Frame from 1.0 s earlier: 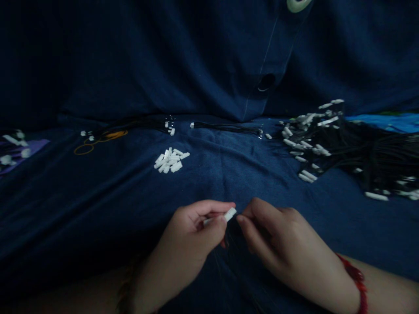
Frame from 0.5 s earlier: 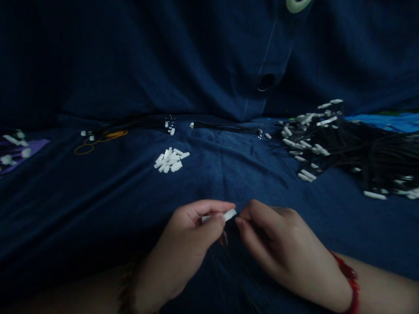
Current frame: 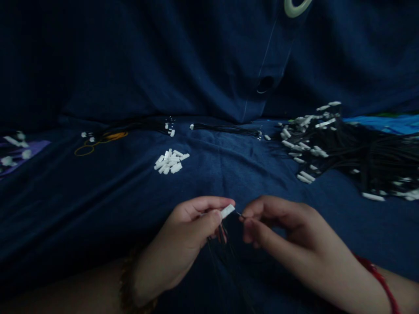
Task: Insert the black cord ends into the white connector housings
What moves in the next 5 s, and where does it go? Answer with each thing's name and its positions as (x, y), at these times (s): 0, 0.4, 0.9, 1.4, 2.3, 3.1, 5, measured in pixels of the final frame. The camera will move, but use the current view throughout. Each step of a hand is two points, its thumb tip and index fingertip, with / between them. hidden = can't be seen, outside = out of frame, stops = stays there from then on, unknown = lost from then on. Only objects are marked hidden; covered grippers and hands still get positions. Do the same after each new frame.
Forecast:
bunch of thin black cords: (227, 253) (226, 257) (230, 261) (231, 266) (227, 265) (229, 263) (228, 266)
left hand: (225, 211)/(235, 204) (226, 214)/(237, 205) (227, 215)/(235, 207) (230, 219)/(236, 210) (227, 212)/(234, 204) (227, 212)/(235, 201) (225, 206)/(231, 201)
right hand: (248, 225)/(241, 231) (252, 228)/(251, 234) (247, 222)/(249, 240) (245, 222)/(246, 238) (280, 260)/(262, 254) (241, 247)/(243, 262) (308, 205)/(290, 221)

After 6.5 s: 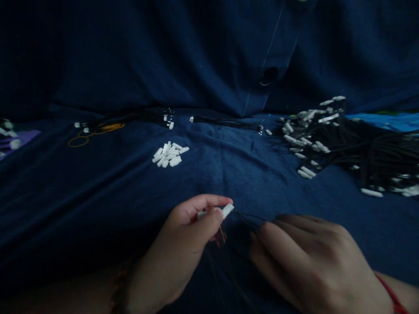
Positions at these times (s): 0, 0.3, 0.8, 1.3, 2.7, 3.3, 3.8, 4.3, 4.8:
white connector housing: (227, 210) (236, 221) (236, 218) (258, 184) (237, 210) (232, 207) (234, 211) (228, 204) (228, 203)
bunch of thin black cords: (226, 262) (231, 272) (233, 269) (239, 259) (245, 260) (235, 258) (243, 264) stops
left hand: (226, 208)/(231, 202) (233, 219)/(238, 213) (234, 217)/(238, 210) (230, 221)/(237, 218) (237, 215)/(238, 205) (233, 213)/(230, 200) (235, 218)/(237, 204) (231, 209)/(235, 195) (230, 207)/(234, 195)
right hand: (256, 245)/(272, 263) (250, 232)/(253, 240) (248, 225)/(250, 229) (262, 184)/(259, 192) (245, 211)/(240, 218) (246, 247)/(244, 254) (250, 239)/(248, 250) unknown

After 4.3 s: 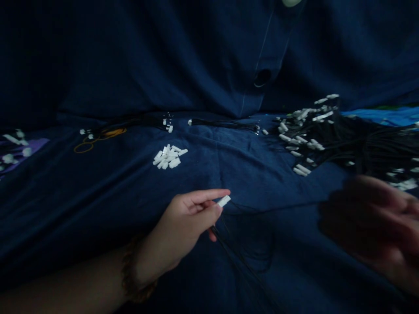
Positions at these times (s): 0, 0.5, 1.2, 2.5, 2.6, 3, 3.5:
white connector housing: (224, 201) (223, 201) (225, 205) (229, 211) (228, 210) (224, 204) (226, 205)
bunch of thin black cords: (239, 257) (238, 254) (235, 252) (237, 256) (237, 257) (237, 253) (232, 251)
left hand: (225, 206)/(230, 193) (225, 204)/(230, 193) (228, 208)/(232, 198) (231, 218)/(237, 203) (231, 216)/(237, 201) (224, 207)/(233, 197) (225, 206)/(233, 198)

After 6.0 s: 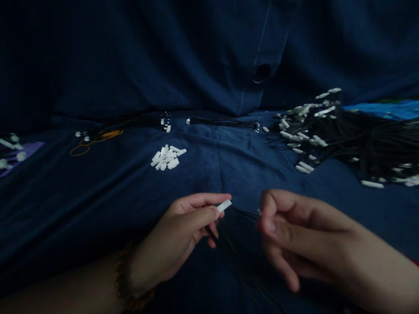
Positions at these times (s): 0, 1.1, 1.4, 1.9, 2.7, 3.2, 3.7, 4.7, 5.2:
white connector housing: (224, 206) (227, 210) (227, 210) (230, 213) (230, 214) (225, 207) (225, 208) (228, 211) (230, 214)
bunch of thin black cords: (236, 257) (239, 258) (240, 258) (243, 267) (248, 267) (251, 258) (245, 260) (243, 266) (244, 267)
left hand: (223, 209)/(232, 198) (224, 216)/(234, 203) (226, 213)/(235, 202) (232, 219)/(238, 209) (231, 221)/(237, 206) (227, 212)/(232, 200) (226, 211)/(233, 201) (232, 215)/(236, 205) (231, 218)/(238, 206)
right hand: (265, 205)/(268, 233) (250, 228)/(248, 231) (250, 229)/(250, 232) (248, 228)/(248, 230) (245, 236)/(249, 252) (367, 134)/(341, 108) unknown

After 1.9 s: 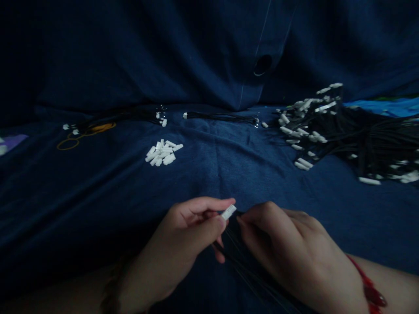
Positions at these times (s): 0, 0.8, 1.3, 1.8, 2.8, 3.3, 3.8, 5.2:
white connector housing: (228, 212) (228, 212) (223, 205) (223, 207) (226, 210) (228, 212) (234, 215) (242, 214)
bunch of thin black cords: (242, 269) (247, 268) (250, 259) (244, 261) (242, 269) (243, 269) (249, 271) (253, 260)
left hand: (230, 219)/(236, 207) (230, 220)/(236, 204) (225, 210)/(230, 197) (224, 209)/(231, 199) (231, 214)/(235, 203) (230, 217)/(237, 204) (235, 222)/(239, 202) (235, 221)/(240, 215)
right hand: (247, 227)/(246, 229) (244, 236)/(248, 252) (376, 128)/(355, 97) unknown

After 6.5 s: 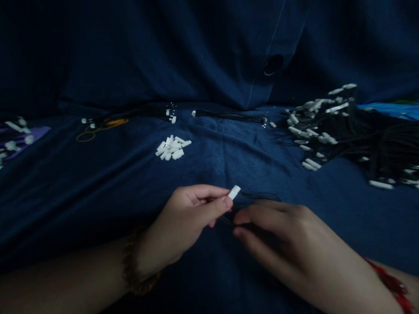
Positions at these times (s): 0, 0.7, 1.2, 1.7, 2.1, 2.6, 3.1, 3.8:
bunch of thin black cords: (230, 222) (238, 197) (242, 230) (242, 221) (241, 221) (240, 221) (235, 225) (233, 225)
right hand: (245, 231)/(238, 237) (236, 223)/(232, 222) (250, 244)/(235, 234) (259, 229)/(243, 217) (264, 228)/(246, 213) (262, 233)/(246, 222) (253, 237)/(237, 229) (250, 237)/(241, 237)

